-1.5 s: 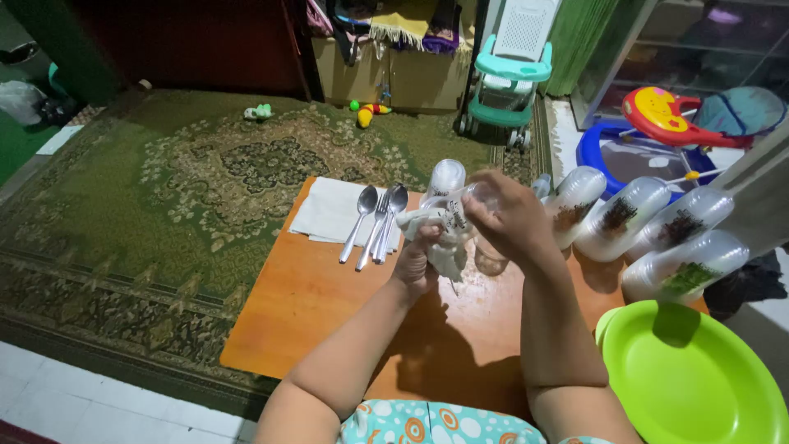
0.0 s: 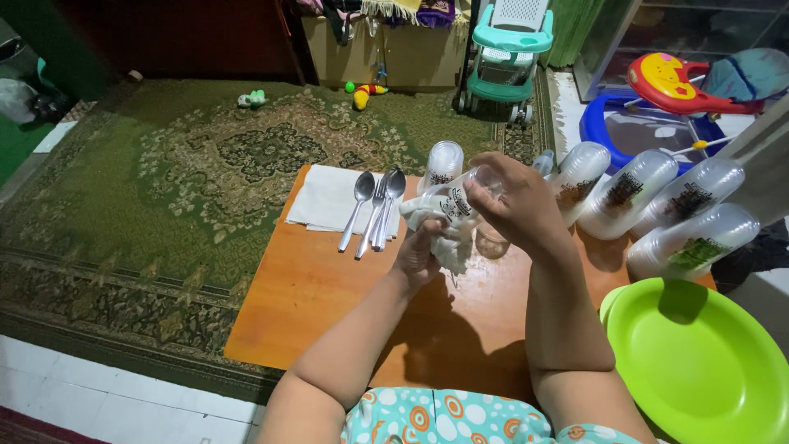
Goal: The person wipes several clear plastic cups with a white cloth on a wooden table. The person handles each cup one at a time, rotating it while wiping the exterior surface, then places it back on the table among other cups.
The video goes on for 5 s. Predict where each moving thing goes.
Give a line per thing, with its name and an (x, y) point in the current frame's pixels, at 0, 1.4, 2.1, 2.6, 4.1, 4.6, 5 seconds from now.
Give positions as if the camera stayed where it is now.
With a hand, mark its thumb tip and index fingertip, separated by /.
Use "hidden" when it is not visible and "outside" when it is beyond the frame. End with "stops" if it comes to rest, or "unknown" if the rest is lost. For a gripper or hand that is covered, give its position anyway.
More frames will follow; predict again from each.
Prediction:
white cloth: (444, 229) (449, 251) (451, 256) (449, 237) (478, 256) stops
clear printed plastic cup: (461, 202) (461, 218) (464, 222) (470, 215) (449, 173) stops
clear printed plastic cup: (492, 239) (492, 239) (492, 239) (492, 239) (492, 239) (501, 219) (503, 236)
left hand: (444, 217)/(441, 219) (446, 230)/(459, 219) (453, 241)/(449, 243) (455, 255)/(453, 249) (481, 259)/(470, 237) stops
right hand: (466, 184)/(470, 163) (468, 190)/(457, 174) (464, 192)/(455, 174) (476, 187)/(466, 167) (441, 166)/(444, 135) (504, 197)/(518, 170) (509, 203)/(519, 176)

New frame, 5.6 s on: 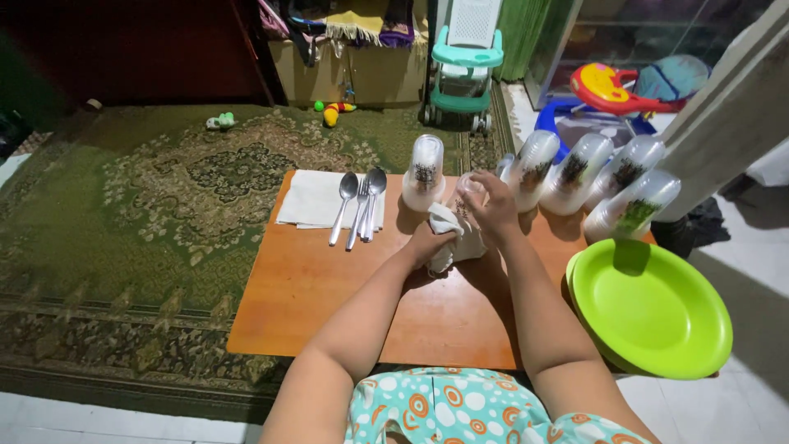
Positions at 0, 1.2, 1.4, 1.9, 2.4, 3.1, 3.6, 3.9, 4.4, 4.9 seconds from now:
white cloth: (454, 236) (451, 236) (447, 231) (440, 225) (441, 227) (441, 223) (435, 221) (431, 223) (438, 225) (437, 240)
clear printed plastic cup: (470, 205) (470, 196) (476, 202) (468, 201) (464, 203) (452, 206) (448, 200) (441, 201) (461, 219) (462, 238)
clear printed plastic cup: (472, 197) (484, 187) (493, 192) (487, 191) (475, 192) (537, 169) (493, 189) (483, 199) stops
left hand: (458, 236)/(450, 224) (454, 230)/(448, 222) (447, 215)/(446, 215) (441, 210)/(440, 213) (447, 209)/(443, 213) (438, 198)/(408, 187) (428, 215)/(424, 209) (421, 205)/(416, 209) (442, 209)/(440, 217) (453, 229)/(447, 227)
right hand: (460, 193)/(471, 179) (481, 176)/(501, 162) (513, 168)/(521, 160) (514, 162)/(514, 166) (486, 171)/(493, 168) (561, 167)/(584, 161) (497, 171)/(516, 163) (476, 185)/(494, 169) (461, 191)/(473, 175) (483, 210)/(485, 207)

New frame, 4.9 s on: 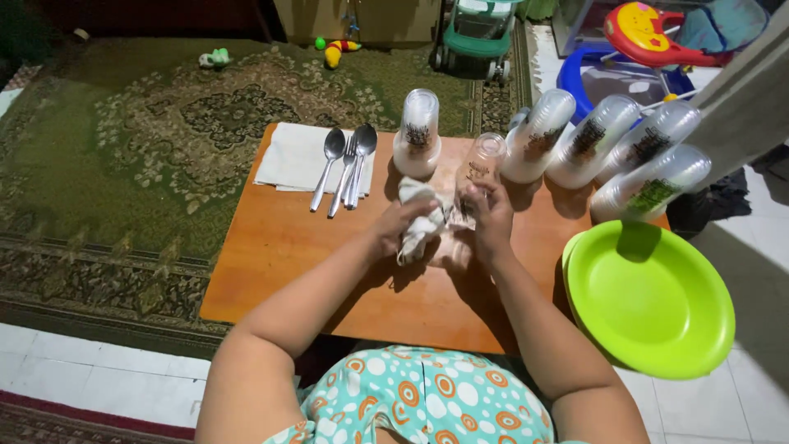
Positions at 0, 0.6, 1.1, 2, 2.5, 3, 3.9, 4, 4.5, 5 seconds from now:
left hand: (439, 205)/(434, 201) (433, 232)/(428, 221) (430, 229)/(424, 222) (431, 231)/(427, 221) (430, 231)/(422, 222) (428, 220)/(424, 219) (437, 218)/(427, 214) (432, 216)/(427, 214) (430, 226)/(426, 224) (432, 233)/(426, 222)
right hand: (473, 185)/(477, 180) (453, 197)/(465, 185) (450, 198)/(460, 186) (453, 197)/(463, 185) (454, 196)/(464, 185) (454, 200)/(464, 189) (451, 201)/(463, 189) (452, 201)/(462, 189) (456, 211)/(463, 193) (457, 205)/(463, 190)

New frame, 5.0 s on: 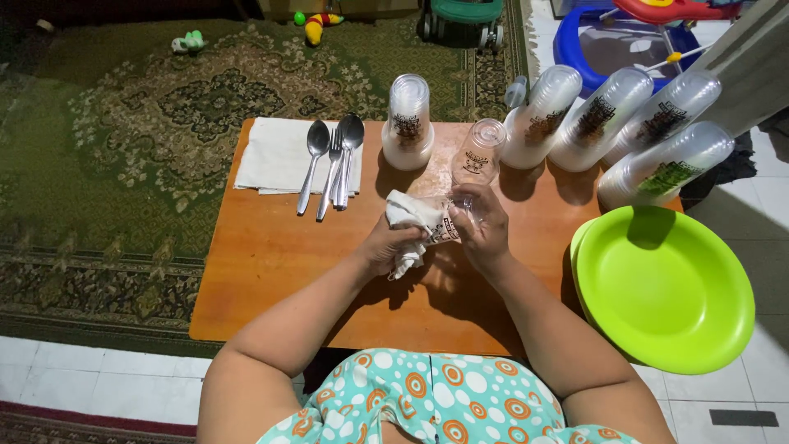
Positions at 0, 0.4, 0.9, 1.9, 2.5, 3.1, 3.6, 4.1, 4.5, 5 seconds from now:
clear printed plastic cup: (444, 220) (442, 217) (443, 214) (457, 208) (447, 217) stops
left hand: (428, 234)/(421, 221) (426, 235)/(412, 212) (426, 230)/(418, 212) (429, 209)/(428, 202) (428, 227)/(421, 209) (428, 221)/(428, 216) (429, 225)/(426, 218) (426, 233)/(421, 224) (423, 218)/(420, 218) (425, 227)/(422, 218)
right hand: (453, 206)/(459, 188) (452, 203)/(458, 188) (450, 203)/(458, 185) (471, 189)/(481, 175) (453, 201)/(461, 186) stops

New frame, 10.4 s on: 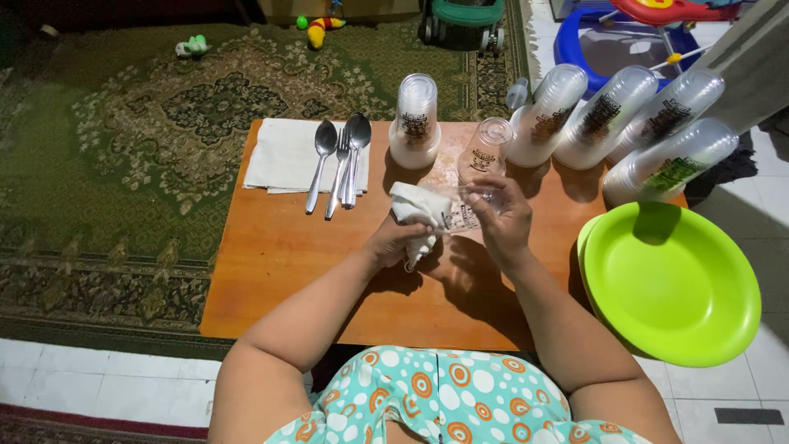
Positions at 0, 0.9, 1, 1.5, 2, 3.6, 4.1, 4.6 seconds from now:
white cloth: (420, 216) (420, 221) (420, 220) (417, 223) (419, 221) (426, 240) stops
clear printed plastic cup: (461, 208) (450, 74) (433, 74) (419, 112) stops
clear printed plastic cup: (485, 153) (485, 153) (485, 153) (485, 153) (498, 152) (442, 227) stops
left hand: (432, 232)/(425, 223) (408, 198)/(425, 198) (410, 196)/(424, 205) (388, 184)/(433, 195) (390, 180)/(420, 187) (434, 239)/(455, 246) (452, 269)/(449, 262) (448, 266)/(448, 257)
right hand: (469, 193)/(478, 180) (438, 62)/(452, 27) (417, 66)/(423, 28) (411, 118)/(427, 69) (486, 148)/(497, 117) (446, 199)/(447, 189) stops

